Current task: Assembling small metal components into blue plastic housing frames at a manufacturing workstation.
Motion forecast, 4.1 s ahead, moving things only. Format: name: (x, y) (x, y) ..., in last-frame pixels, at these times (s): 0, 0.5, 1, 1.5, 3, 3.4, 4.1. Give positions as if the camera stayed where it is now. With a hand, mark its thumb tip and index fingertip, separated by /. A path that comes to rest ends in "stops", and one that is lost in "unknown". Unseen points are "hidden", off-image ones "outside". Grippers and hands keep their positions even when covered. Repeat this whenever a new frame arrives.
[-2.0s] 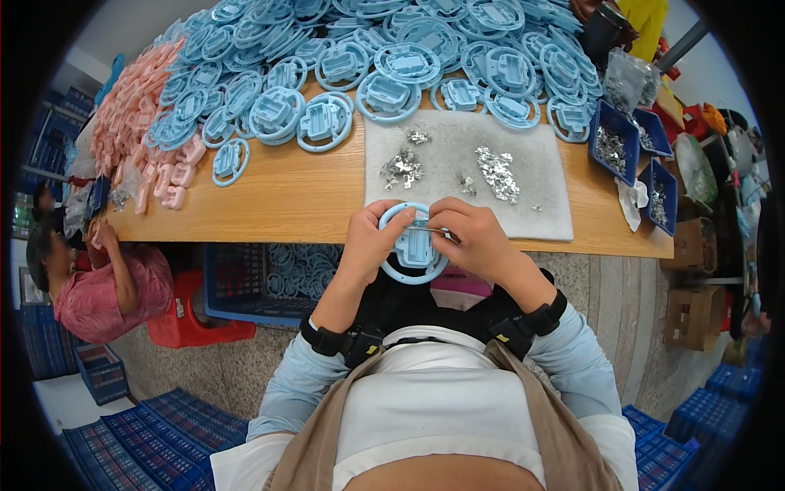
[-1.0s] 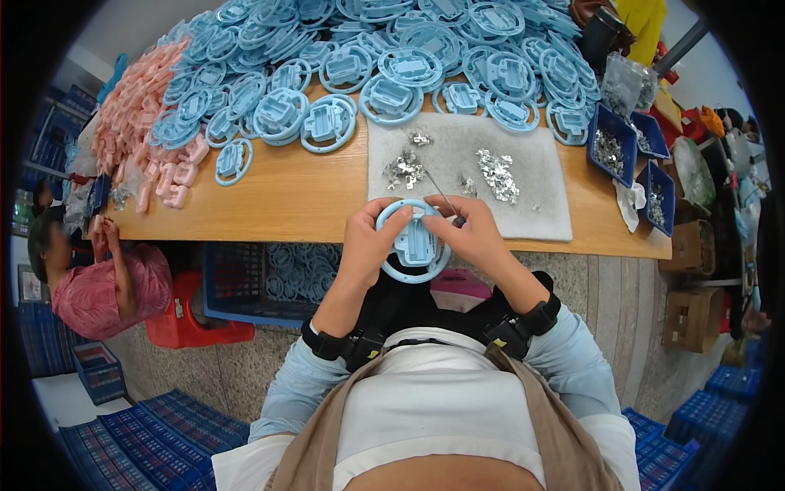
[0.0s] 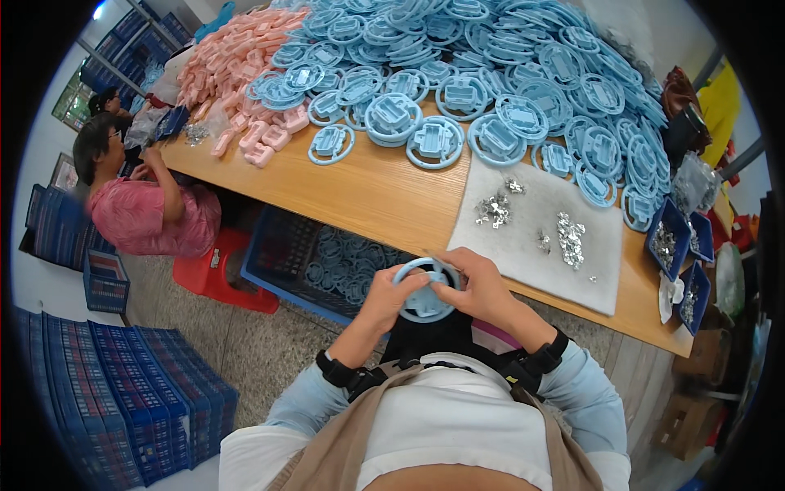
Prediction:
light blue round plastic housing frame: (330, 144) (329, 143) (400, 160) (479, 239) (454, 254) (472, 261) (477, 266)
small dark-handled screwdriver: (503, 244) (520, 241) hidden hidden (508, 243) (497, 241) (485, 262)
left hand: (423, 277)/(426, 274) (330, 140)/(309, 129) (399, 170)/(388, 128) (467, 247)/(460, 223) (450, 239)/(450, 234) (467, 237)/(471, 239) (478, 234)/(479, 240)
right hand: (439, 286)/(438, 259) (507, 251)/(503, 240) (557, 244)/(555, 234) (496, 246)/(490, 235) (508, 253)/(507, 248) (496, 247)/(498, 240) (496, 264)/(496, 252)

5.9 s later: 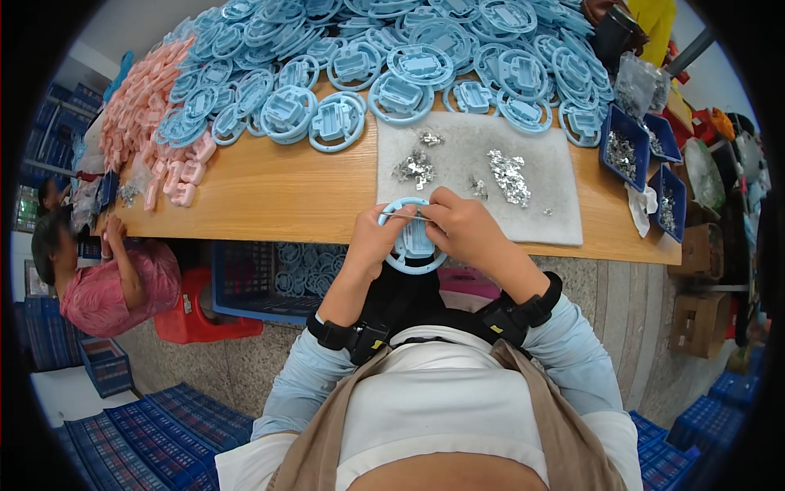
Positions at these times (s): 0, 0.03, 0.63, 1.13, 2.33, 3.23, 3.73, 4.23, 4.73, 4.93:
light blue round plastic housing frame: (413, 234) (413, 235) (413, 235) (413, 236) (415, 236) (419, 229) (451, 259) (428, 212) (432, 225) (434, 225)
small dark-handled screwdriver: (413, 217) (413, 218) (418, 207) (414, 212) hidden (463, 202) (466, 213) (555, 203) (545, 199) (548, 198)
left hand: (412, 206)/(414, 212) (412, 206)/(414, 212) (410, 201)/(415, 212) (413, 209)/(413, 213) (411, 220)/(411, 217) (407, 215)/(413, 208) (457, 258)/(458, 247) (422, 209)/(420, 197) (426, 212)/(426, 212) (429, 215)/(429, 213)
right hand: (432, 227)/(427, 216) (432, 227)/(427, 216) (434, 216)/(429, 210) (429, 219)/(424, 215) (450, 246)/(435, 215) (460, 225)/(461, 196) (465, 229)/(458, 222) (549, 212)/(548, 209) stops

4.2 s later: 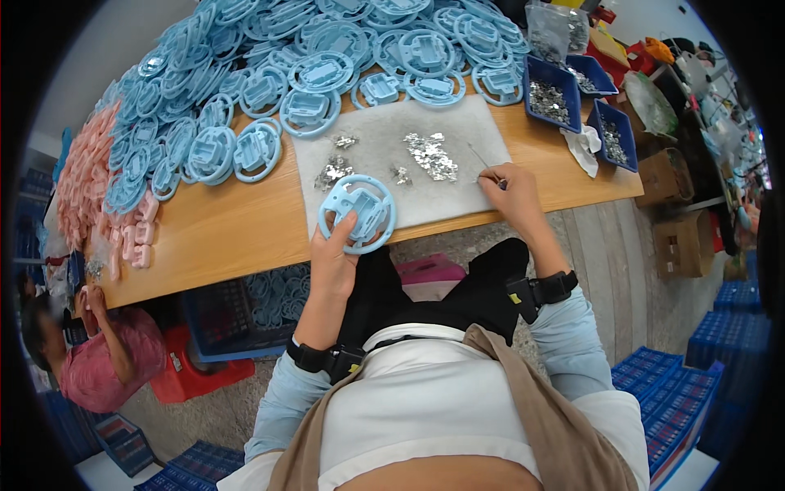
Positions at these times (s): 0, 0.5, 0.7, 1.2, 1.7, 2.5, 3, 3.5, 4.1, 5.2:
light blue round plastic housing frame: (358, 214) (366, 225) (367, 224) (368, 226) (370, 223) (373, 225) (373, 226) (373, 241) (369, 230) (366, 229)
small dark-handled screwdriver: (489, 169) (477, 168) (480, 166) (475, 168) (418, 196) (388, 204) (397, 182) (396, 197) (444, 131) (444, 121)
left hand: (350, 212)/(348, 200) (356, 214)/(359, 213) (358, 216)/(362, 214) (360, 220)/(358, 211) (357, 208)/(363, 205) (365, 214)/(367, 204) (365, 219)/(363, 207) (362, 220)/(374, 224) (359, 211)/(367, 212) (353, 206)/(365, 211)
right hand: (484, 180)/(484, 176) (481, 180)/(483, 177) (480, 181)/(480, 174) (480, 179)/(479, 173) (408, 199)/(408, 192) (390, 212)/(389, 200) (386, 211)/(385, 190) (384, 227)/(387, 202) (450, 140)/(445, 135) (444, 131)/(443, 130)

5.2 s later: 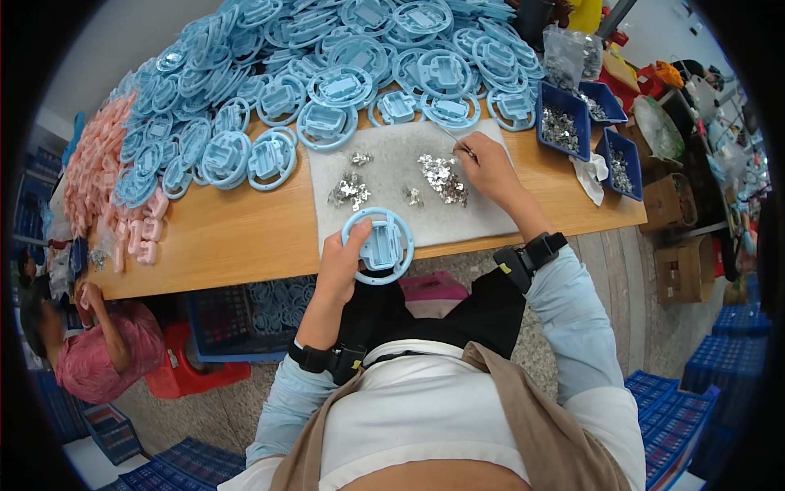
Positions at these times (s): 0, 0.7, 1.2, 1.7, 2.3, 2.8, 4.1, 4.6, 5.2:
light blue round plastic housing frame: (378, 245) (382, 243) (379, 241) (380, 240) (381, 240) (379, 240) (379, 240) (379, 254) (254, 329)
small dark-handled screwdriver: (460, 144) (367, 210) (377, 217) (388, 224) (374, 215) (367, 212) hidden (402, 215) (358, 230)
left hand: (367, 222)/(378, 227) (362, 216)/(379, 223) (358, 216)/(375, 226) (359, 215)/(376, 224) (360, 216)/(377, 224) (358, 214)/(376, 226) (355, 220)/(370, 215) (360, 236)/(373, 239) (244, 323)/(240, 317)
right hand: (459, 154)/(459, 153) (390, 219)/(390, 212) (389, 237)/(376, 214) (395, 233)/(381, 217) (383, 222)/(384, 213) (387, 234)/(383, 222) (407, 244)/(399, 215) (402, 233)/(393, 218) (357, 247)/(350, 237)

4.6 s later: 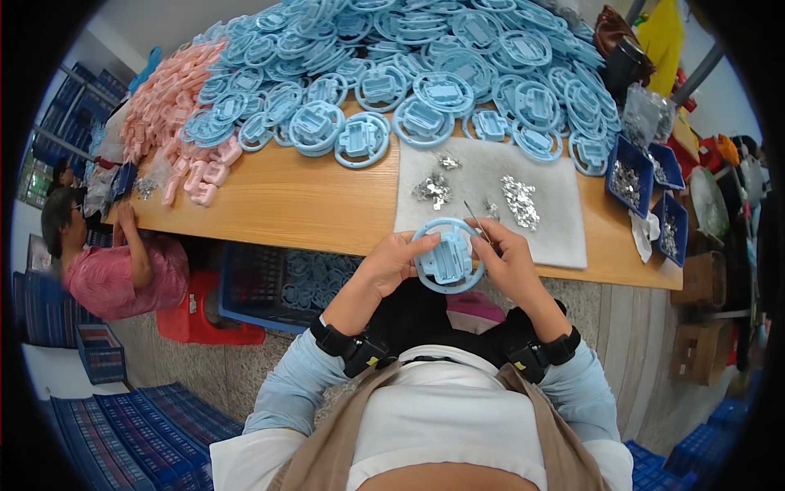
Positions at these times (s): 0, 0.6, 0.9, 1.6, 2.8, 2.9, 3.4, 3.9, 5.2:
light blue round plastic housing frame: (448, 255) (296, 297) hidden hidden hidden hidden hidden hidden hidden
light blue round plastic housing frame: (315, 125) (315, 125) (315, 125) (296, 126) (439, 246) (439, 247) (440, 247) (441, 244) (453, 251)
small dark-handled screwdriver: (478, 225) (436, 227) (495, 212) (429, 192) (460, 219) (460, 219) (457, 239) (459, 216) (486, 234)
left hand: (436, 234)/(444, 240) (288, 288)/(284, 283) (276, 148)/(263, 149) (299, 121)/(276, 124) (437, 217)/(437, 215) (439, 220)/(436, 216) (442, 223)/(434, 214) (443, 237)/(440, 226) (445, 241)/(448, 239)
right hand: (475, 241)/(469, 226) (433, 242)/(425, 233) (485, 227)/(481, 223) (443, 203)/(443, 199) (455, 232)/(459, 224) (455, 234)/(458, 226) (454, 240)/(449, 226) (453, 230)/(450, 217) (478, 252)/(471, 228)

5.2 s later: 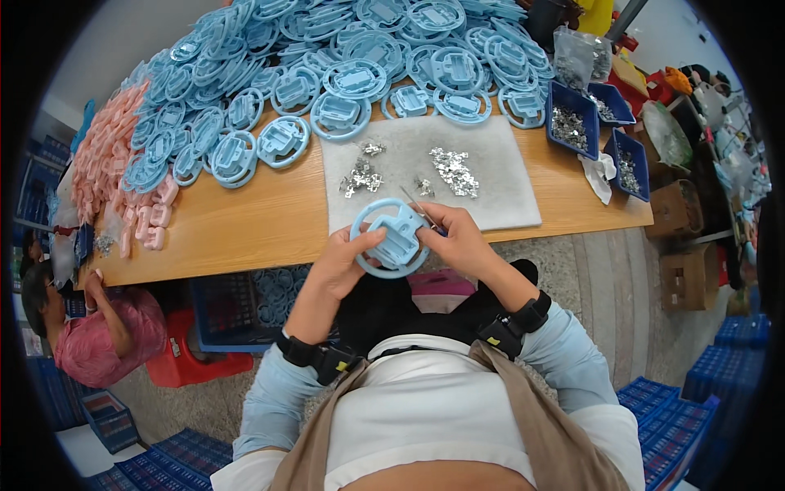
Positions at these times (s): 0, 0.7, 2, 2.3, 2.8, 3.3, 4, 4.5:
light blue round plastic housing frame: (390, 238) (373, 225) (366, 233) stops
small dark-handled screwdriver: (422, 212) (431, 174) (402, 187) (404, 169) (382, 187) (362, 193) hidden hidden
left hand: (378, 230)/(384, 227) (362, 214)/(363, 209) (357, 227)/(354, 215) (357, 228)/(357, 218) (352, 220)/(357, 214) stops
right hand: (417, 233)/(405, 211) (451, 187)/(457, 185) (410, 199)/(410, 196) (409, 186)/(408, 183) (383, 202)/(385, 197) (368, 210)/(371, 205) (400, 239)/(377, 213) (397, 244)/(374, 219)

